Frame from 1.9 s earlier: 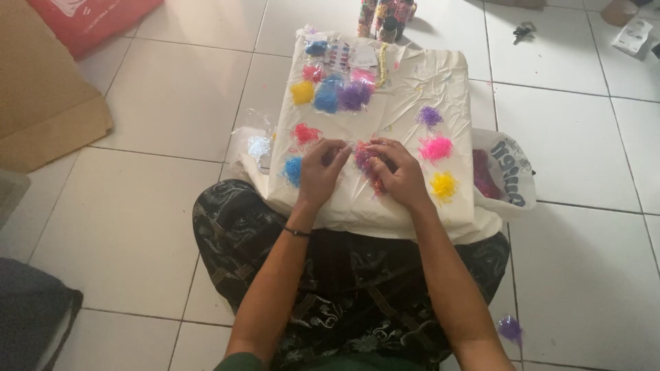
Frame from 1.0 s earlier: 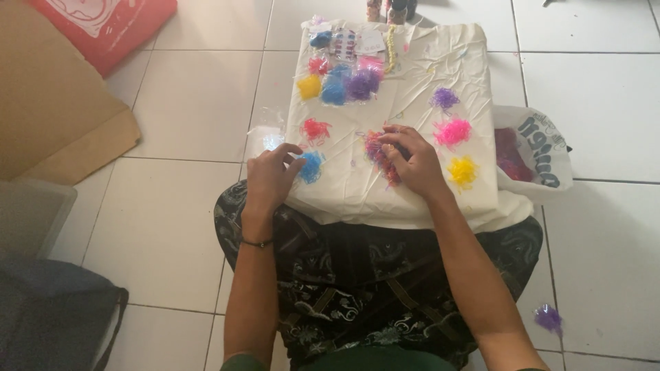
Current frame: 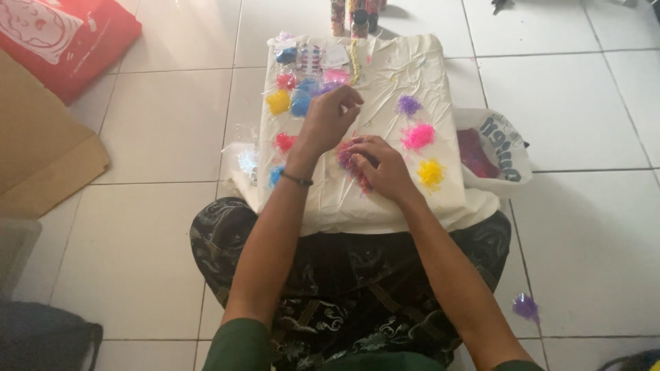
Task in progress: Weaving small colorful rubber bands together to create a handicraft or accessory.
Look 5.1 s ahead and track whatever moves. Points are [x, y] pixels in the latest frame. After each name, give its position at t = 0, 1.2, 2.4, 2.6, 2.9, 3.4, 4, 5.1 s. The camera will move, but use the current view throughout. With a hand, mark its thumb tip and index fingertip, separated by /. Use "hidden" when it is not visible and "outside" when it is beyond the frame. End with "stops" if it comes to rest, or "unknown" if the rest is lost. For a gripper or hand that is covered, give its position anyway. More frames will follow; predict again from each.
pile of mixed-color rubber bands: [353, 163] [354, 162] [355, 162] [354, 160] [354, 160] [354, 161] [356, 160] [369, 172]
left hand: [357, 111]/[361, 101] [331, 158]/[326, 157] [327, 140]/[333, 138] [324, 139]/[328, 137] [333, 140]/[334, 137] [332, 140]/[332, 144] [351, 110]/[351, 113] [400, 94]/[402, 92]
right hand: [356, 157]/[348, 151] [355, 158]/[349, 151] [355, 156]/[349, 149] [354, 156]/[349, 149] [354, 156]/[349, 149] [353, 157]/[348, 149] [355, 157]/[351, 150] [360, 166]/[361, 161]

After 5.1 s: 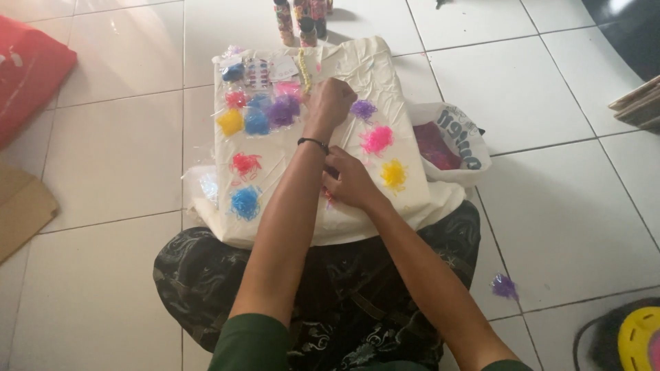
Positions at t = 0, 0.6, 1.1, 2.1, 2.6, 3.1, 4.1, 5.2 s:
pile of mixed-color rubber bands: [328, 182] [313, 170] [319, 178] stops
left hand: [352, 98]/[354, 96] [295, 137]/[295, 130] [295, 163]/[296, 158] [299, 164]/[299, 159] [297, 166]/[300, 160] [306, 170]/[301, 157] [302, 168]/[302, 167] [305, 169]/[303, 163]
right hand: [320, 177]/[320, 172] [311, 179]/[306, 166] [322, 160]/[311, 154] [334, 152]/[334, 145] [324, 162]/[328, 159] [315, 163]/[317, 161] [318, 160]/[321, 162] [313, 166]/[313, 167]

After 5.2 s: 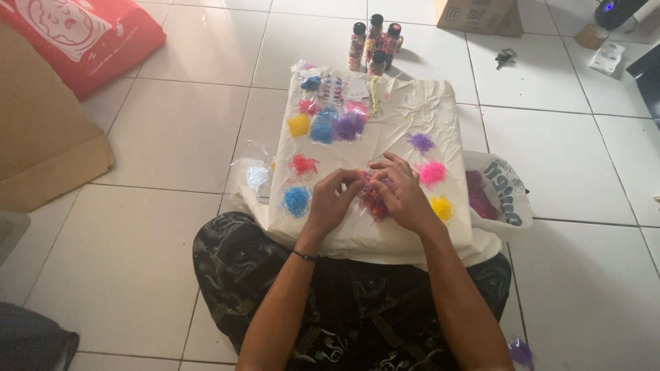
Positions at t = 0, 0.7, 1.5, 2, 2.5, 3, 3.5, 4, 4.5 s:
pile of mixed-color rubber bands: [373, 196] [375, 194] [383, 194] [383, 194] [381, 196] [375, 194] [388, 195] stops
left hand: [364, 183]/[363, 177] [367, 187]/[365, 181] [362, 182]/[362, 178] [362, 182]/[361, 178] [368, 187]/[366, 182] [352, 180]/[353, 177] [311, 181]/[314, 179] [361, 184]/[361, 177] [387, 190]/[385, 183]
right hand: [372, 182]/[369, 182] [372, 184]/[370, 183] [463, 192]/[463, 192] [444, 210]/[439, 203] [385, 191]/[384, 179] [379, 184]/[378, 180] [328, 186]/[325, 183] [371, 187]/[367, 187] [391, 188]/[390, 184]

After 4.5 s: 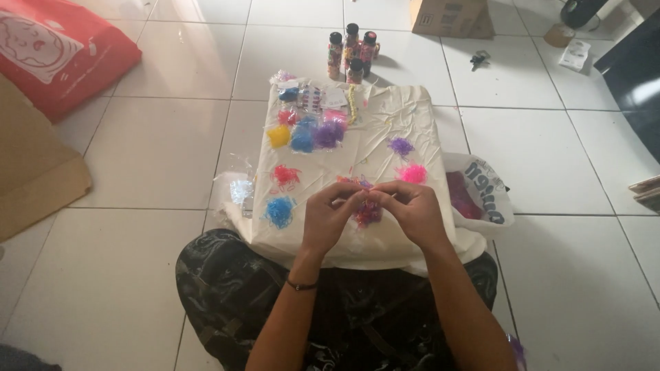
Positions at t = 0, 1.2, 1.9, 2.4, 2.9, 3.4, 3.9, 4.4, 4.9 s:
pile of mixed-color rubber bands: [364, 204] [351, 199] stops
left hand: [366, 197]/[364, 191] [334, 194]/[332, 192] [335, 203]/[334, 212] [335, 200]/[333, 209] [335, 200]/[334, 209] [334, 201]/[334, 210] [351, 214]/[353, 210] [345, 210]/[342, 212] [299, 200]/[295, 201]
right hand: [370, 196]/[368, 191] [363, 191]/[367, 189] [372, 189]/[370, 177] [373, 212]/[380, 192] [367, 198]/[372, 196] [400, 191]/[396, 192] [354, 216]/[353, 211] [436, 213]/[437, 214] [393, 197]/[390, 189]

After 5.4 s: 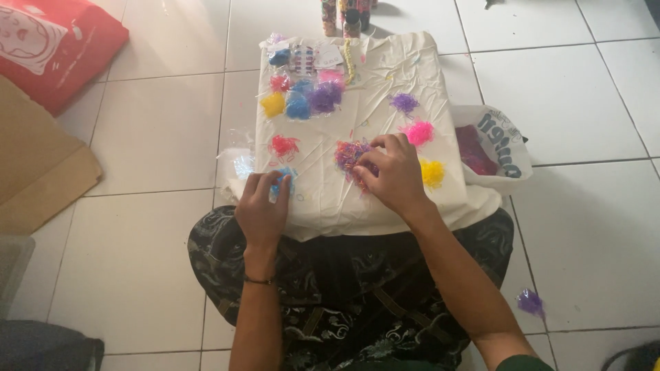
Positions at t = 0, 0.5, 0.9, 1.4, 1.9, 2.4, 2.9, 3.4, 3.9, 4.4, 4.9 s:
pile of mixed-color rubber bands: [357, 162] [350, 169] [347, 172] [348, 171] [344, 173] [344, 161] [345, 158] [350, 159] [354, 165] [350, 166] [348, 165]
left hand: [287, 177]/[281, 175] [345, 159]/[344, 151] [353, 158]/[354, 150] [354, 161]/[355, 157] [348, 158]/[347, 155] [338, 154]/[337, 150] [341, 157]/[339, 147] [352, 164]/[347, 149] [345, 163]/[345, 148] [346, 162]/[344, 149] [355, 174]/[350, 145]
right hand: [356, 167]/[360, 163] [364, 159]/[366, 159] [364, 152]/[366, 152] [365, 163]/[367, 161] [436, 167]/[435, 161] [342, 171]/[346, 147] [349, 183]/[348, 171] [354, 190]/[353, 179] [434, 212]/[441, 199] [434, 198]/[440, 195] [385, 168]/[379, 161]

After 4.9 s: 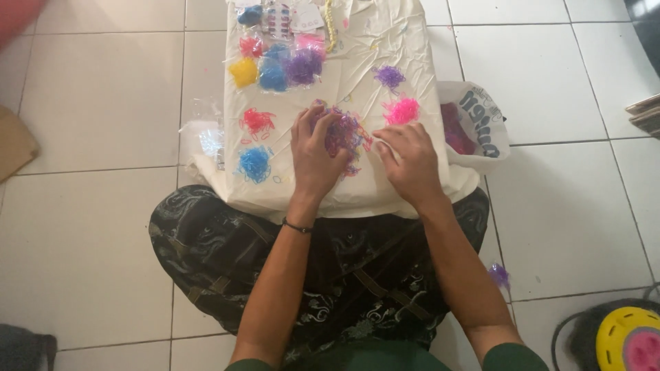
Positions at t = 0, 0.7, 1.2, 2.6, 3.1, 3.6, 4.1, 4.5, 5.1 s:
left hand: [344, 147]/[341, 115] [332, 147]/[334, 117] [331, 147]/[334, 117] [330, 147]/[332, 118] [337, 143]/[336, 117] [361, 145]/[357, 129] [356, 144]/[357, 137] [352, 139]/[353, 130] [351, 151]/[354, 127]
right hand: [378, 141]/[372, 133] [385, 144]/[383, 140] [395, 157]/[389, 157] [361, 153]/[360, 151] [362, 153]/[360, 152] [370, 145]/[369, 145] [413, 140]/[417, 139] [433, 146]/[436, 144] [373, 164]/[372, 154]

